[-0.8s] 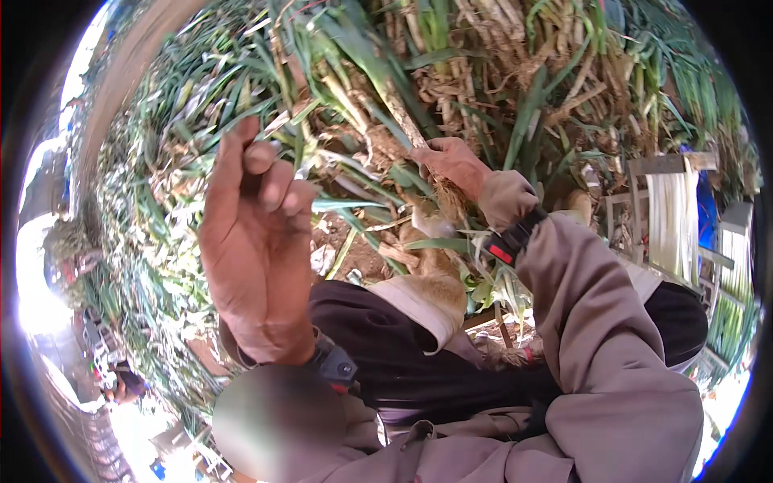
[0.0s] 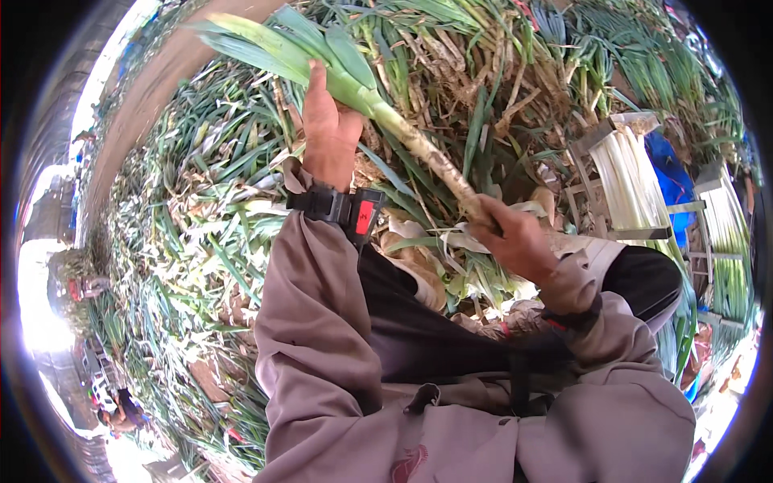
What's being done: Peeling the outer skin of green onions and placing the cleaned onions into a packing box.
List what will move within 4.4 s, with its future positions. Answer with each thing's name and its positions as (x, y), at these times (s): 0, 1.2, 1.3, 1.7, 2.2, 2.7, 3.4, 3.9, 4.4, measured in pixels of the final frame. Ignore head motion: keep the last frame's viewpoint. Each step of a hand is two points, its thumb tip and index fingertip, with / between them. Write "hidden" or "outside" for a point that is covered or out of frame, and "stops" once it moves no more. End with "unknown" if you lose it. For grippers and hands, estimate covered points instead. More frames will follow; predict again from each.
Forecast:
long green onion: (377, 111) (395, 95) (410, 94) (375, 87) (358, 95) (325, 107) (382, 100) (324, 108) (315, 102)
left hand: (313, 63)/(336, 56) (366, 62)/(390, 53) (374, 58)/(402, 54) (348, 53)/(370, 44) (324, 64)/(349, 63) (281, 70)/(307, 59) (327, 53)/(355, 44) (265, 63)/(280, 64) (249, 63)/(274, 58)
right hand: (471, 227)/(475, 203) (415, 103)/(420, 80) (422, 101)/(430, 79) (430, 134)/(438, 119) (420, 141)/(422, 124) (453, 186)/(449, 170) (383, 106)/(394, 95) (425, 167)/(430, 157) (475, 183)/(471, 173)

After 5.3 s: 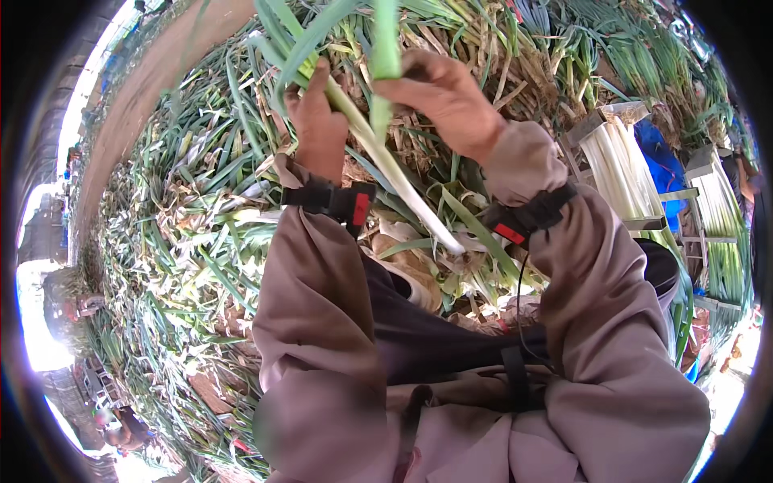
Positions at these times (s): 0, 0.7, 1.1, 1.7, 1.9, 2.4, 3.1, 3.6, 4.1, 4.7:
long green onion: (350, 115) (360, 97) (387, 87) (429, 93) (390, 95) (331, 119) (320, 145) (328, 144) (327, 74) (614, 32)
left hand: (319, 67)/(304, 69) (313, 65)/(329, 50) (360, 66)/(359, 52) (399, 67)/(397, 43) (340, 45)/(340, 39) (238, 67)/(265, 66) (251, 124)/(249, 121) (234, 116)/(237, 113) (224, 106)/(244, 87) (350, 73)/(353, 77)
right hand: (376, 89)/(376, 82) (414, 128)/(414, 116) (403, 96)/(406, 86) (446, 90)/(447, 85) (435, 125)/(434, 124) (481, 286)/(487, 282) (470, 241)/(478, 248) (508, 324)/(506, 314) (474, 203)/(474, 175) (629, 35)/(626, 35)

